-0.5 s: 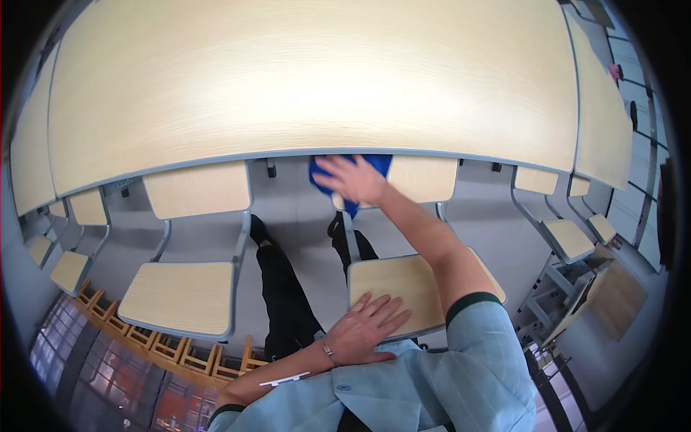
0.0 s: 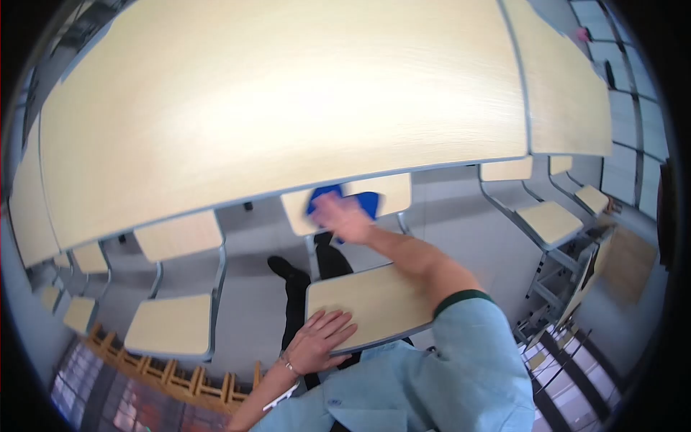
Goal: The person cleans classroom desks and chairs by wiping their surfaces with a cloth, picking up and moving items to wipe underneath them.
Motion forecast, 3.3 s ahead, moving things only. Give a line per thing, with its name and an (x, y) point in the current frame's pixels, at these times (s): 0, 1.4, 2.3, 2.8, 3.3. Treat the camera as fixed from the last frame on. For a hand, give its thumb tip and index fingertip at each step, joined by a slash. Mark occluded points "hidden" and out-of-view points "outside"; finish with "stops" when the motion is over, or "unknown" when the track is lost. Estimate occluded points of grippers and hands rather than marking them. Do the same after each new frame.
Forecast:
blue cleaning cloth: (343, 203) (540, 116) (534, 49) (595, 79) (589, 104)
left hand: (346, 357)/(355, 327) (542, 162)/(538, 146) (544, 132)/(540, 102) (540, 131)/(542, 99) (577, 124)/(578, 105)
right hand: (337, 223)/(321, 212) (540, 124)/(536, 106) (532, 64)/(529, 44) (591, 72)/(594, 65) (590, 114)/(590, 107)

